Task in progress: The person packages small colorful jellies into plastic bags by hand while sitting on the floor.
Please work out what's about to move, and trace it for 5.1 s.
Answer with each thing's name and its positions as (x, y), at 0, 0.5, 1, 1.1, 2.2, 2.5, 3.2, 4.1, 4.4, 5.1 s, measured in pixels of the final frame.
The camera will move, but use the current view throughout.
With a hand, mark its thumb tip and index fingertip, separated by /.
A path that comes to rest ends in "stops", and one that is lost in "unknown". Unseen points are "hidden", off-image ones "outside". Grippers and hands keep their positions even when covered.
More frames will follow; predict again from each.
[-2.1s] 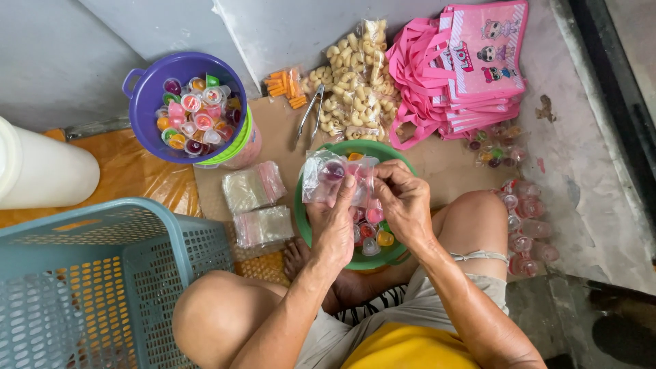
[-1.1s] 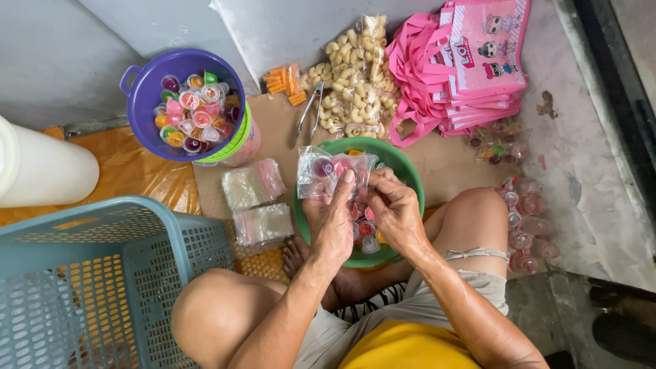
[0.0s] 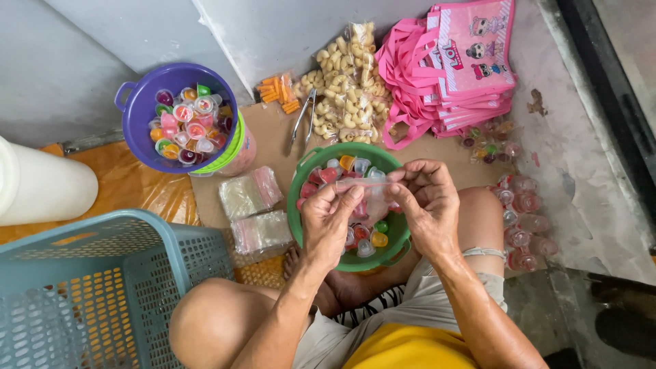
clear zip bag for jellies: (365, 199) (366, 199) (369, 197) (370, 198) (378, 203) (377, 197) (500, 140) hidden hidden hidden
clear zip bag for jellies: hidden hidden hidden hidden hidden hidden hidden (260, 228) (259, 227) (232, 179)
left hand: (363, 187)/(367, 182) (360, 189)/(362, 184) (368, 194)/(370, 188) (369, 194)/(370, 190) (357, 193)/(349, 168) (358, 191)/(357, 178) (276, 201)/(262, 168) (236, 226)/(233, 225) (241, 230)/(230, 222) (214, 196)/(208, 192)
right hand: (393, 185)/(407, 168) (388, 186)/(407, 170) (378, 190)/(394, 174) (380, 191)/(394, 177) (404, 192)/(420, 186) (422, 182)/(423, 162) (527, 147)/(504, 151) (463, 175)/(472, 170) (461, 175)/(470, 169) (440, 184)/(446, 168)

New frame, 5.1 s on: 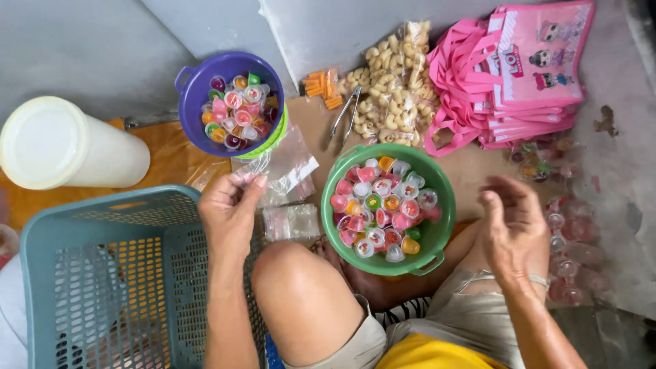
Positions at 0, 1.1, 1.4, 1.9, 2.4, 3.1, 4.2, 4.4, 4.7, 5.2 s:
clear zip bag for jellies: (279, 169) (357, 165) (340, 159) (365, 164) (354, 174) (331, 164) (330, 163) (334, 162) (337, 165) (350, 167)
white jelly cup: hidden hidden (397, 180) (400, 175) (383, 172) (341, 165) (331, 168) hidden hidden hidden
left hand: (261, 183)/(256, 179) (367, 173)/(355, 169) (349, 162)/(343, 164) (378, 174)/(370, 167) (386, 185)/(368, 177) (361, 168)/(337, 148) (343, 163)/(335, 153) (345, 162)/(347, 152) (350, 163)/(341, 160) (363, 166)/(356, 160)
right hand: (488, 196)/(496, 180) (389, 201)/(396, 194) (393, 189)/(398, 173) (401, 188)/(398, 189) (393, 184)/(395, 187) (379, 243)/(377, 230) (401, 226)/(397, 223) (369, 233)/(369, 221) (362, 234)/(358, 217) (399, 221)/(401, 196)

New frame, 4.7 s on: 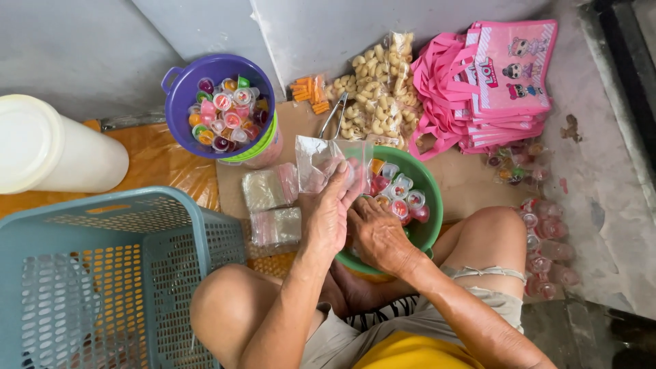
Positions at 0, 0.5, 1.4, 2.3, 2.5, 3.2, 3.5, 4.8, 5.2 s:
clear zip bag for jellies: (332, 166) (345, 168) (400, 163) (408, 197) (392, 195) (362, 190) (314, 182) (365, 179) (367, 182)
white jelly cup: hidden hidden hidden hidden hidden (370, 205) (325, 194) hidden hidden
red jelly cup: hidden (394, 205) (424, 163) (426, 184) (401, 187) (375, 181) (319, 172) (368, 169) (368, 171)
left hand: (346, 164)/(335, 161) (359, 167)/(350, 161) (416, 171)/(408, 164) (431, 197)/(403, 171) (425, 190)/(389, 176) (370, 180)/(357, 171) (311, 175)/(308, 170) (388, 170)/(360, 155) (390, 180)/(362, 166)
right hand: (354, 235)/(351, 218) (393, 221)/(396, 196) (428, 176)/(437, 164) (455, 200)/(436, 191) (419, 208)/(413, 193) (385, 226)/(379, 227) (379, 218)/(380, 205) (393, 192)/(392, 177) (400, 195)/(386, 192)

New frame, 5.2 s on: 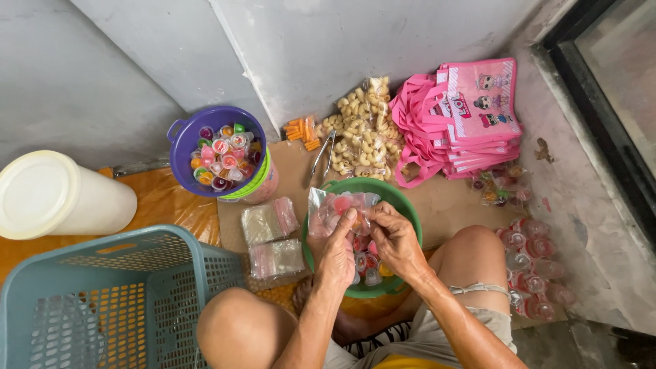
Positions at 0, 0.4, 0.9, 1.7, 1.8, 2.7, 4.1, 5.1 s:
clear zip bag for jellies: (340, 213) (337, 213) (336, 213) (372, 235) (373, 235) (381, 237) (383, 248) (454, 211)
red jelly cup: (340, 204) (331, 203) (324, 204) (364, 249) (365, 249) (377, 260) hidden hidden
orange jelly cup: (358, 218) (350, 218) (341, 210) (378, 242) (380, 242) (389, 250) (397, 255) hidden
left hand: (359, 211)/(336, 200) (347, 211)/(330, 202) (349, 211)/(335, 198) (371, 220)/(372, 220) (372, 222)/(373, 221) (390, 232)/(388, 226) (375, 237)/(374, 225) (257, 215)/(239, 192)
right hand: (370, 223)/(357, 221) (360, 223)/(355, 222) (362, 225)/(365, 226) (403, 217)/(414, 209) (404, 218)/(416, 209) (398, 225)/(411, 211) (407, 256)/(404, 221) (439, 215)/(438, 204)

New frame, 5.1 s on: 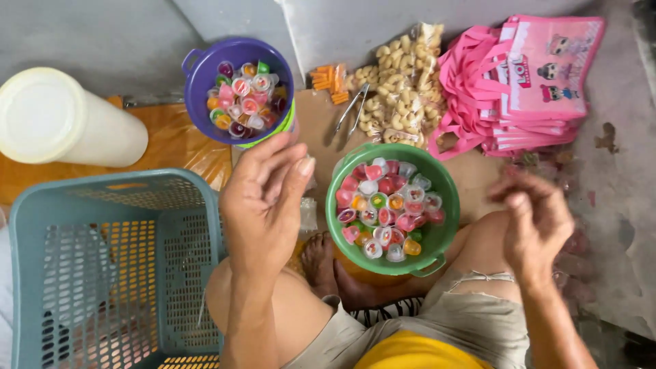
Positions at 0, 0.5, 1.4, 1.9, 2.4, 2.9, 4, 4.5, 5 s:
clear zip bag for jellies: (495, 194) (534, 182) stops
clear zip bag for jellies: hidden hidden (283, 204) (325, 207) (418, 202) (381, 171) (388, 168) (371, 166) (369, 166)
white jelly cup: hidden hidden hidden hidden hidden hidden (421, 187) (394, 169) (389, 169)
left hand: (311, 172)/(290, 140) (253, 140)/(206, 116) (248, 142)/(227, 142) (327, 183)/(342, 180) (402, 189)/(403, 165) (406, 188)/(398, 183) (411, 189)/(406, 186) (398, 174)/(384, 161) (385, 170)/(379, 161)
right hand: (507, 200)/(508, 187) (287, 242)/(281, 229) (283, 200)/(285, 203) (372, 207)/(369, 196) (456, 196)/(472, 172) (430, 207)/(425, 199) (423, 194)/(424, 180) (414, 262)/(408, 250) (413, 256)/(418, 251)

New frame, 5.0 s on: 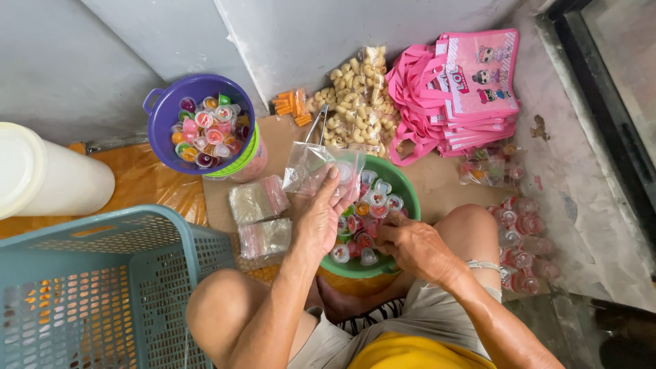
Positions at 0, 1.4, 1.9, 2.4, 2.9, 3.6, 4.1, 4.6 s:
clear zip bag for jellies: (324, 172) (298, 167) (305, 166) (327, 173) (336, 174) (332, 180) (333, 183) (380, 202)
white jelly cup: (342, 172) (301, 158) (310, 158) hidden hidden (324, 174) hidden hidden
orange jelly cup: hidden (316, 175) (320, 174) (339, 186) (346, 186) (337, 192) (335, 193) (386, 212)
green jelly cup: hidden hidden hidden (359, 177) (357, 170) (347, 173) (345, 177) (381, 197)
left hand: (338, 174)/(334, 167) (312, 161)/(304, 158) (301, 163)/(305, 159) (325, 169)/(335, 171) (333, 173)/(334, 175) (360, 177)/(347, 174) (358, 181)/(344, 177) (379, 192)/(380, 177)
right hand: (379, 250)/(383, 244) (349, 194)/(350, 186) (350, 206)/(354, 206) (370, 184)/(364, 186) (354, 192)/(368, 167) (364, 184)/(361, 183) (365, 187)/(360, 192) (396, 185)/(408, 166)

